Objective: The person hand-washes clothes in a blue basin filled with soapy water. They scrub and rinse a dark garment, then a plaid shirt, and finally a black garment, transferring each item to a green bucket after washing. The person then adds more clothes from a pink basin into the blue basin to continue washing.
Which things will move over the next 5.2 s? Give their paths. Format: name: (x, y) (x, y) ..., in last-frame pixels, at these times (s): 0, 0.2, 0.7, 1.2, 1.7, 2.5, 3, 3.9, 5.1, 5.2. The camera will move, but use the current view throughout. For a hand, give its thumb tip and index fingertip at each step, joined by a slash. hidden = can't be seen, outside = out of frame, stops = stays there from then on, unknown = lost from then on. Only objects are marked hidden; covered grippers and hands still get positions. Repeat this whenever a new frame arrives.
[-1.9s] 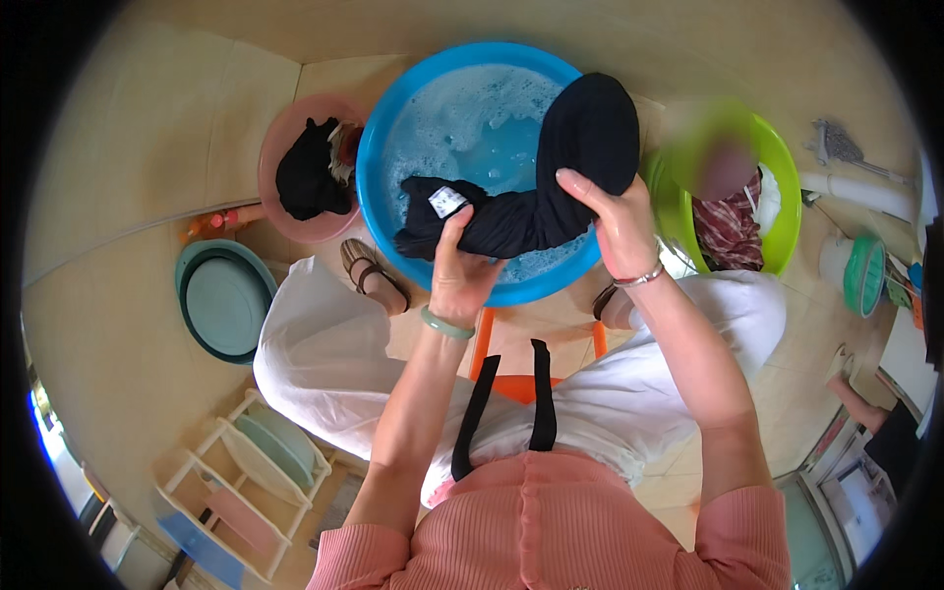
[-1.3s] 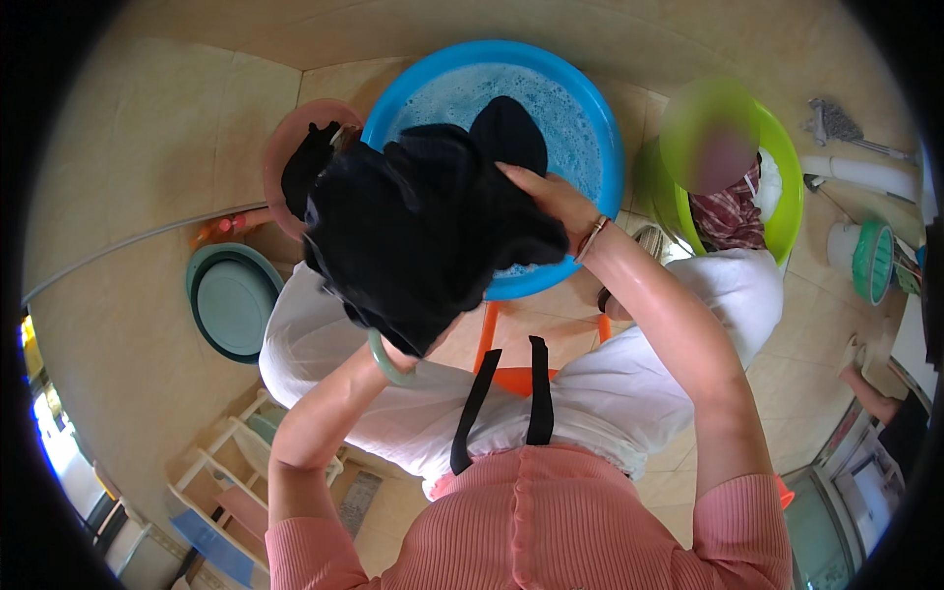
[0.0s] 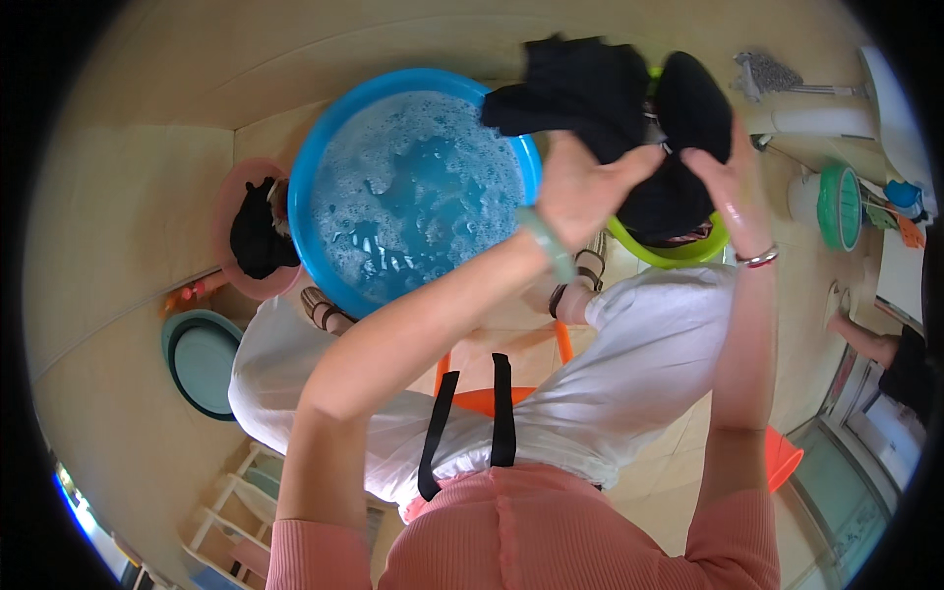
black garment with white label: (627, 133) (699, 144) (678, 146) (687, 147) stops
pink plastic basin: (263, 229) (263, 229) (263, 229) (263, 229) (259, 227) (233, 195) (283, 211) (302, 183) (296, 157) (295, 160)
black clothes with white print: (258, 233) (258, 233) (258, 233) (258, 233) (253, 232) (215, 180) (275, 182) (325, 183) (375, 185) (379, 188)
grey-green garment: (277, 206) (277, 206) (277, 206) (277, 206) (278, 214) (253, 205) (299, 237) hidden (295, 209) (294, 211)
red garment: (281, 207) (281, 207) (281, 207) (281, 207) (283, 211) (263, 222) (292, 264) (315, 236) stops
left hand: (650, 150)/(609, 120) (718, 169)/(649, 127) (532, 193)/(539, 178) (298, 273)/(310, 276) (296, 262)/(304, 263) (222, 270)/(219, 257) (250, 257)/(229, 216) (272, 227)/(282, 178) (291, 203)/(309, 167) (291, 203)/(309, 168)
right hand: (687, 148)/(712, 102) (740, 157)/(756, 146) (677, 136)/(687, 104) (370, 249)/(377, 247) (372, 239)/(378, 241) (350, 161)/(379, 146) (393, 188)/(397, 205) (399, 172)/(391, 175) (454, 181)/(455, 160) (460, 185)/(459, 162)

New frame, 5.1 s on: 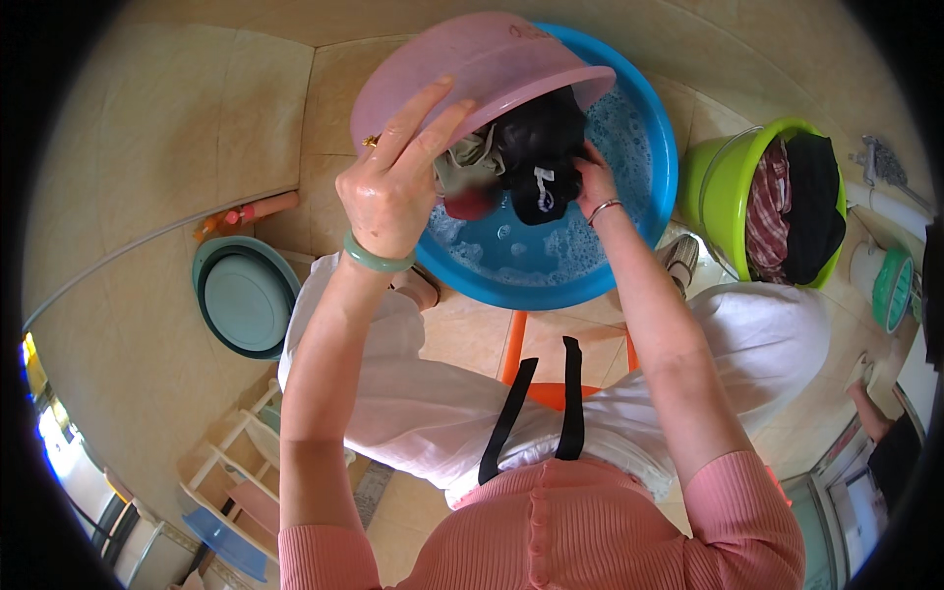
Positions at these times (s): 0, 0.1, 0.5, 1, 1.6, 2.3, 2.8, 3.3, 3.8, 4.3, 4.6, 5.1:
pink plastic basin: (475, 88) (473, 92) (488, 91) (469, 73) (435, 66) (445, 122) (489, 154) (499, 164) (517, 145) (459, 156) (453, 145) (526, 131)
black clothes with white print: (541, 152) (545, 157) (567, 171) (580, 163) (562, 158) (599, 164) stops
grey-green garment: (468, 159) (466, 163) (484, 178) (484, 194) stops
red garment: (472, 201) (467, 203) (496, 250) stops
left hand: (418, 143)/(464, 105) (417, 143)/(463, 107) (426, 146)/(474, 115) (414, 131)/(462, 99) (341, 117)/(379, 75) (324, 140)/(312, 97) (415, 80)/(402, 73) (407, 111)/(408, 107) (415, 211)/(410, 194) (355, 167)/(342, 124) (380, 162)/(373, 100) (486, 254)/(533, 223)
right hand: (568, 156)/(570, 135) (571, 162)/(574, 138) (589, 174)/(586, 160) (606, 163)/(603, 149) (590, 150)/(596, 144) (596, 145)/(591, 143) (583, 172)/(577, 166) (599, 177)/(599, 177) (636, 159)/(647, 136) (560, 191)/(561, 187) (514, 197)/(506, 195) (510, 161)/(500, 149)

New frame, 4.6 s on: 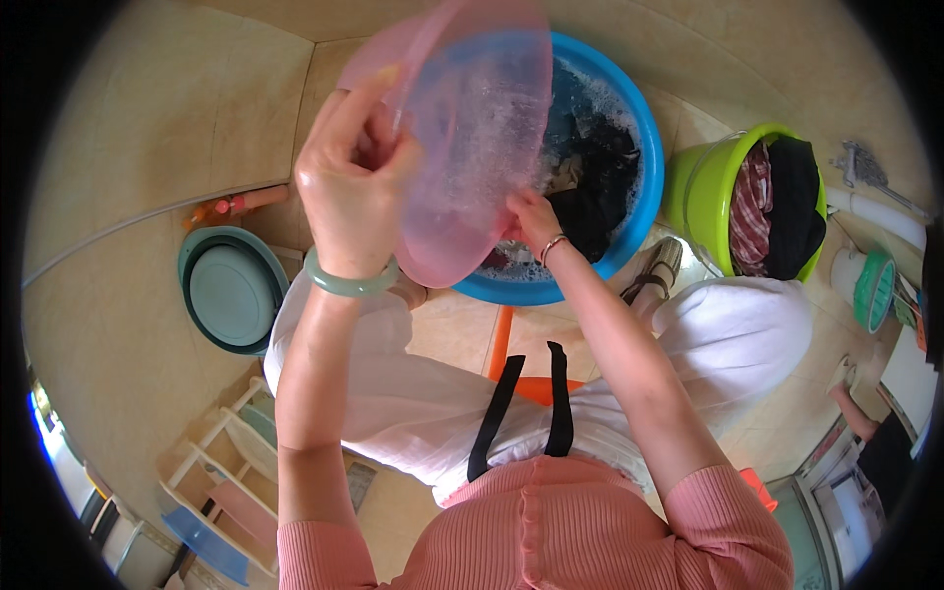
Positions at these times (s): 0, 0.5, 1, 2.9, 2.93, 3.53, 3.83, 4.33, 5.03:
pink plastic basin: (457, 136) (529, 127) (504, 84) (328, 138) (329, 143) (337, 142) stops
grey-green garment: (501, 168) (501, 168) (501, 168) (502, 216) (503, 219) (510, 185) (488, 173) (482, 161) (472, 155)
left hand: (395, 139)/(395, 79) (491, 235)/(542, 201) (396, 176)/(401, 133) (316, 193)/(316, 186) (327, 185)/(330, 176) (500, 205)/(500, 152) (484, 177)/(475, 148) (473, 159)/(481, 154) (467, 154)/(489, 141)
right hand: (508, 195)/(500, 192) (506, 159)/(497, 147) (526, 143)/(522, 129) (537, 198)/(532, 186) (541, 197)/(535, 185) (568, 193)/(555, 169) (546, 179)/(543, 151) (515, 171)/(510, 146) (452, 183)/(461, 170)

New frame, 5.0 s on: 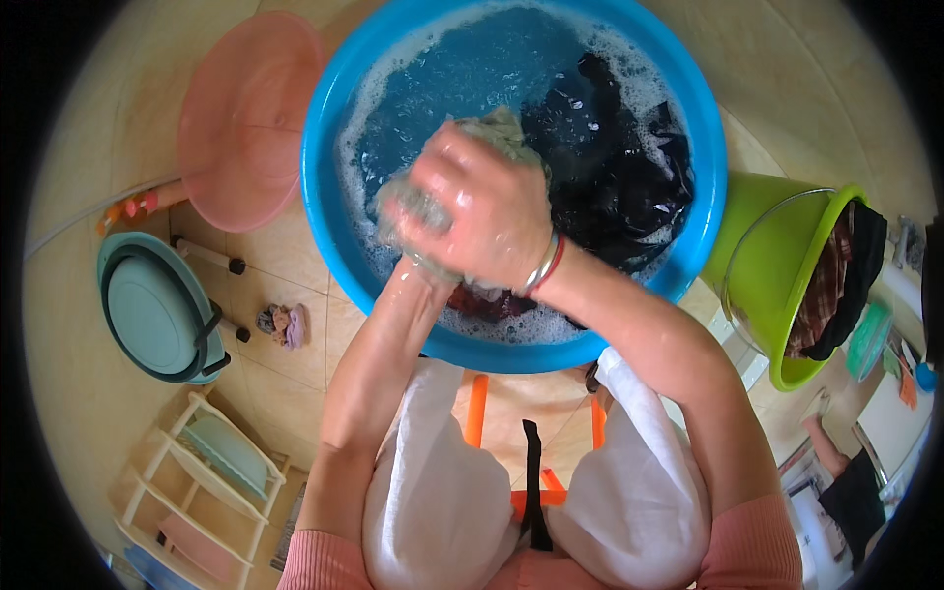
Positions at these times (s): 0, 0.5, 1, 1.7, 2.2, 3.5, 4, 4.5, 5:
grey-green garment: (457, 180) (447, 190) (441, 175) (424, 195) (444, 164) (416, 199) (444, 143) (423, 162) (410, 168)
left hand: (440, 149)/(477, 130) (423, 176)/(415, 149) (386, 138)/(441, 127) (406, 162)/(435, 139) (409, 149)/(397, 118) (402, 123)/(433, 116) (396, 147)/(382, 122) (388, 122)/(447, 114) (381, 145)/(407, 129)
right hand: (410, 203)/(428, 180) (505, 171)/(502, 110) (437, 213)/(443, 170) (388, 224)/(397, 214) (499, 158)/(509, 123) (402, 213)/(411, 203) (501, 125)/(511, 94) (413, 233)/(417, 202) (356, 271)/(362, 247)

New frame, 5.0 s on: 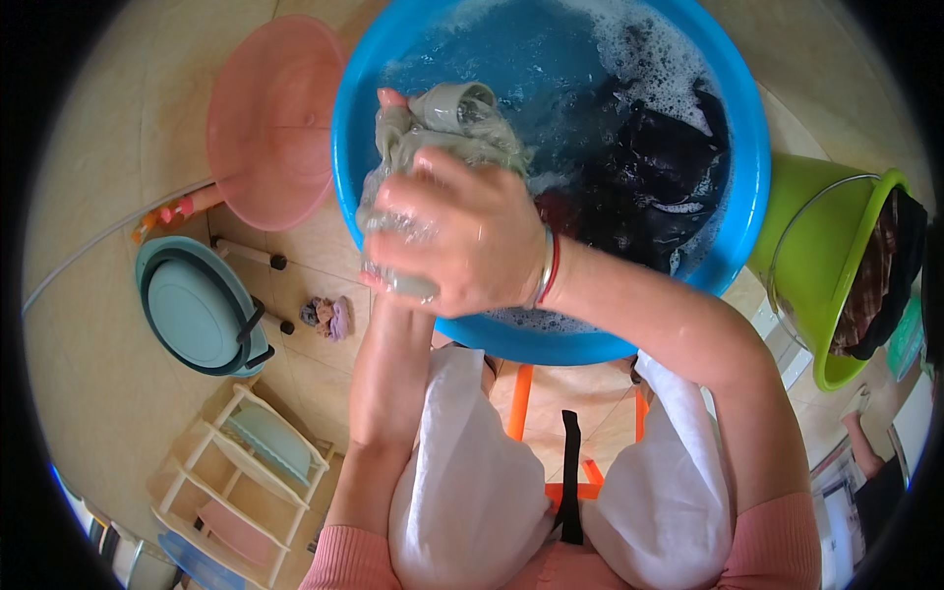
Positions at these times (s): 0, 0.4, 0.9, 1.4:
grey-green garment: (440, 162) (480, 163) (487, 151) (473, 159)
left hand: (408, 140)/(434, 121) (419, 125)/(433, 116) (436, 127)/(441, 108) (417, 133)/(459, 126)
right hand: (389, 270)/(393, 247) (505, 103)/(512, 98) (519, 113)/(530, 91) (406, 308)/(397, 294)

